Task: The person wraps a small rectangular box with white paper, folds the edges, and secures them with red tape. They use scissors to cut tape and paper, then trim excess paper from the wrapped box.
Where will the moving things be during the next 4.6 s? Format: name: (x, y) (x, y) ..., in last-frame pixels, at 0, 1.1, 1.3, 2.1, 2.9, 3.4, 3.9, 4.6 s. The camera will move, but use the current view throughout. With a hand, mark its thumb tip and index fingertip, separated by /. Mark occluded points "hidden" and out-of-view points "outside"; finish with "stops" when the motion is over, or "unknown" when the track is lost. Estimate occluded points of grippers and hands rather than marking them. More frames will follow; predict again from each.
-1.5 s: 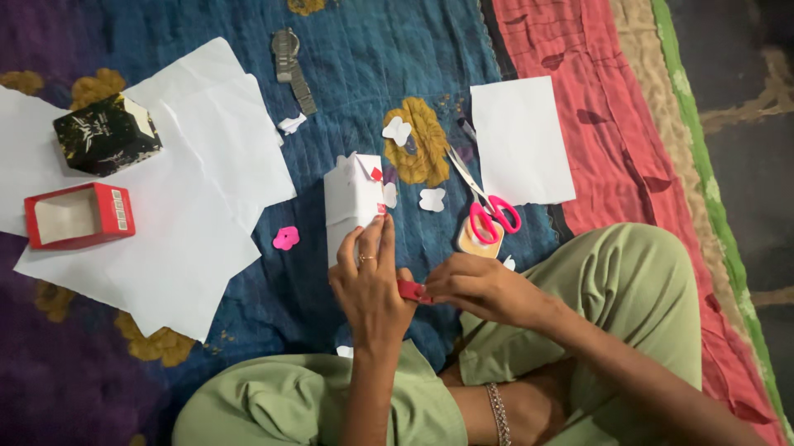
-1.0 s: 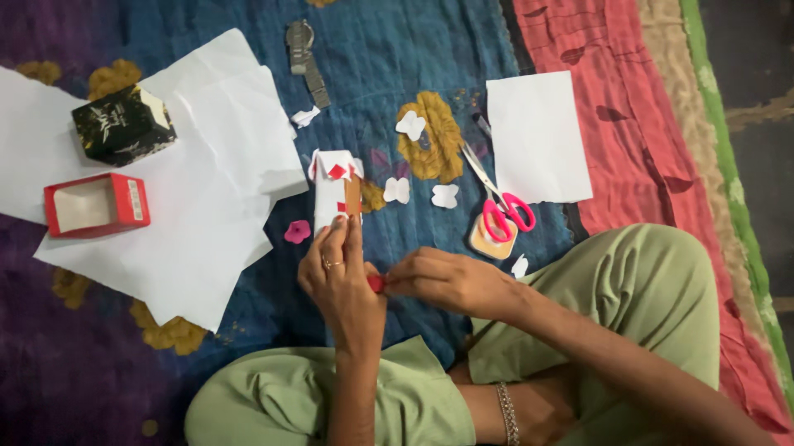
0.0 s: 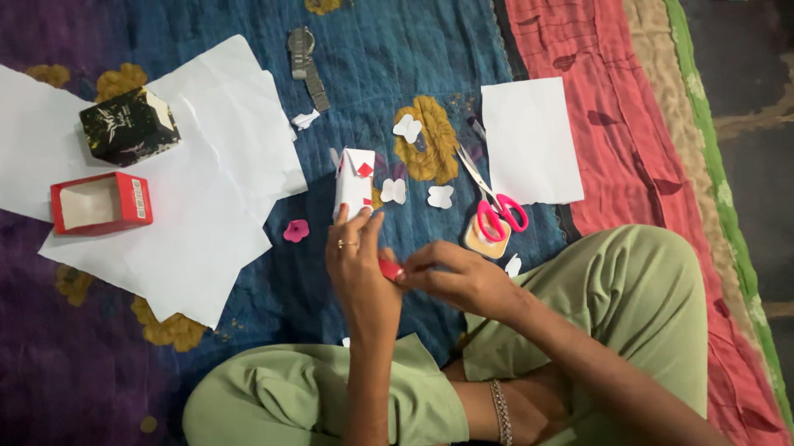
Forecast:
small box wrapped in white paper: (355, 196) (343, 199) (342, 197) (336, 191) (338, 187) (337, 193) stops
red tape roll: (391, 269) (347, 271) (340, 269) (338, 258) (351, 261) (345, 264) (334, 261) hidden
left hand: (387, 252)/(379, 215) (349, 244)/(355, 221) (347, 242)/(351, 220) (344, 230)/(341, 217) (347, 226)/(346, 213) (347, 226)/(344, 218) (339, 227)/(343, 221) (358, 241)/(345, 219)
right hand: (422, 290)/(403, 280) (391, 285)/(356, 274) (374, 280)/(355, 272) (369, 268)/(360, 258) (373, 260)/(360, 252) (373, 275)/(348, 273) (366, 276)/(343, 270) (346, 251)/(339, 247)

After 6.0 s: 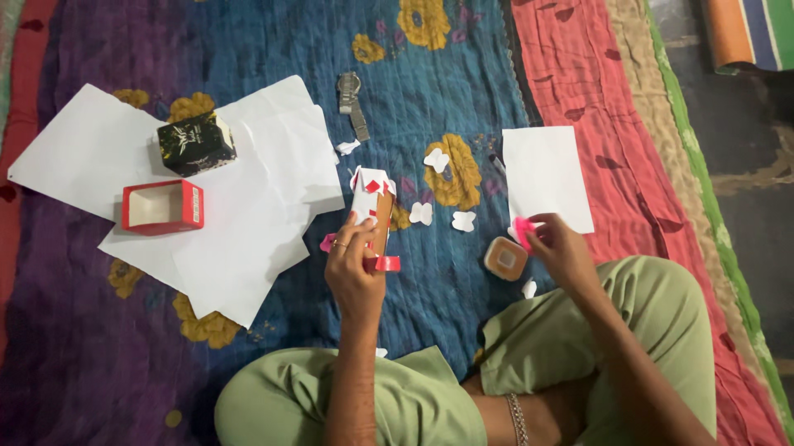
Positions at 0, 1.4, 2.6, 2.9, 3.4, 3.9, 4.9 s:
small box wrapped in white paper: (371, 211) (383, 204) (383, 204) (383, 204) (382, 203) (384, 204) (371, 191)
red tape roll: (383, 264) (422, 245) (427, 242) (425, 239) (424, 238) (428, 237) (403, 236)
pink-handled scissors: (522, 230) (446, 297) (445, 298) (450, 293) (448, 296) (445, 291) (488, 293)
left hand: (373, 241)/(375, 229) (405, 226)/(406, 216) (408, 221)/(407, 214) (410, 223)/(408, 215) (406, 221)/(406, 213) (406, 223)/(409, 217) (388, 215)/(383, 201)
right hand: (527, 234)/(533, 220) (443, 343)/(464, 304) (448, 340)/(464, 304) (457, 336)/(467, 300) (453, 332)/(464, 299) (441, 333)/(465, 299) (502, 339)/(525, 296)

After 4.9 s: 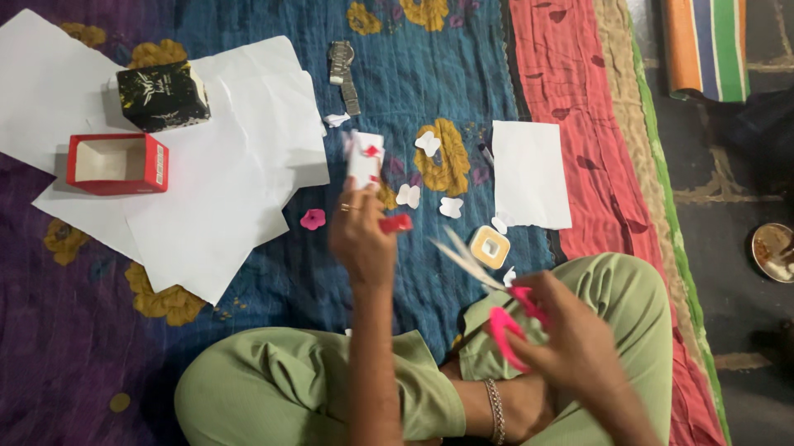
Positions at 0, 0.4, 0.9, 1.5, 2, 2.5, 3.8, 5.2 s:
small box wrapped in white paper: (365, 176) (371, 177) (381, 188) (375, 188) stops
red tape roll: (395, 224) (403, 228) (423, 236) (423, 227) (424, 218) stops
pink-handled scissors: (491, 282) (469, 225) (460, 207) (460, 207) (460, 207) (460, 207) (494, 279) (443, 273)
left hand: (380, 202)/(377, 186) (386, 208)/(386, 196) (408, 210)/(407, 205) (409, 202)/(410, 202) (401, 195)/(402, 191) stops
right hand: (500, 329)/(520, 287) (481, 257)/(493, 227) (435, 235)/(437, 232) (433, 226)/(433, 224) (439, 213)/(438, 182) (465, 247)/(471, 232) (494, 312)/(499, 279) (440, 309)/(460, 288)

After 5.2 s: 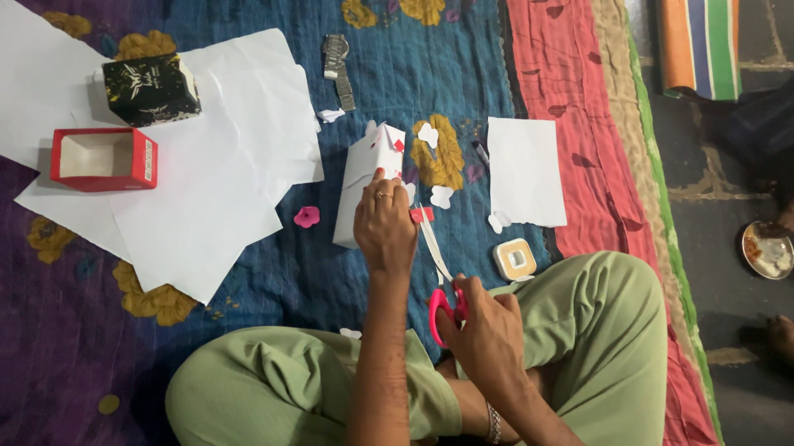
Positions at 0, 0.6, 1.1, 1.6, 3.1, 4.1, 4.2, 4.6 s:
pink-handled scissors: (443, 271) (453, 267) (467, 270) (456, 265) (433, 242) (433, 246) (434, 246) (444, 243)
right hand: (437, 307)/(457, 285) (450, 303)/(469, 276) (462, 300)/(467, 284) (452, 310)/(476, 281) (431, 285)/(455, 260) (436, 289)/(451, 269) (436, 286)/(450, 268) (440, 284)/(470, 264)

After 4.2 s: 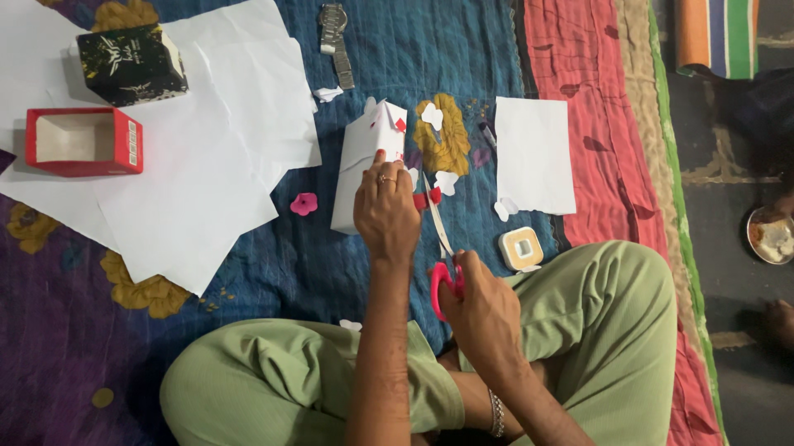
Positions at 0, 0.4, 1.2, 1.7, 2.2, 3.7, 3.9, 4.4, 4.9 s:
small box wrapped in white paper: (368, 164) (370, 163) (373, 155) (377, 148) stops
red tape roll: (421, 201) (423, 199) (414, 196) (414, 196) (411, 198) (451, 181) (484, 192) (485, 215) (481, 213)
pink-handled scissors: (445, 244) (455, 241) (468, 231) stops
left hand: (401, 177)/(402, 171) (403, 177)/(403, 172) (401, 178)/(396, 173) (394, 173)/(391, 162) (391, 174)/(388, 163) (432, 180)/(391, 173) (419, 175)/(390, 173) (401, 173)/(388, 173) (398, 173)/(387, 174)
right hand: (442, 280)/(457, 262) (446, 278)/(478, 257) (466, 234)/(474, 217) (454, 220)/(447, 207) (454, 230)/(447, 216) (459, 210)/(466, 201) (483, 204)/(487, 196) (494, 202)/(500, 200) (495, 204)/(499, 198)

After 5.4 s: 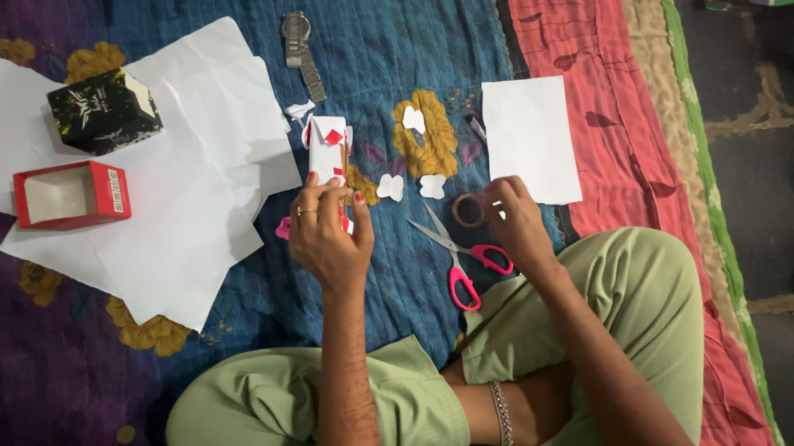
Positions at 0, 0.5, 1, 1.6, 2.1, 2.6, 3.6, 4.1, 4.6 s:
small piece of red tape: hidden hidden (392, 191) (361, 188) (334, 186) (335, 182) (333, 183) (323, 179) (323, 183)
left hand: (356, 193)/(348, 194) (345, 194)/(346, 191) (348, 221)/(334, 186) (358, 224)/(348, 193) (361, 221)/(349, 198) (360, 221)/(350, 194) (355, 209)/(350, 203) (338, 212)/(323, 182) (327, 212)/(323, 196)
right hand: (488, 208)/(490, 197) (482, 213)/(482, 207) (400, 190)/(400, 184) (329, 172)/(322, 165) (335, 185)/(336, 174) (339, 183)/(343, 162) (334, 181)/(340, 170) (334, 182)/(364, 137) (336, 158)/(336, 165)

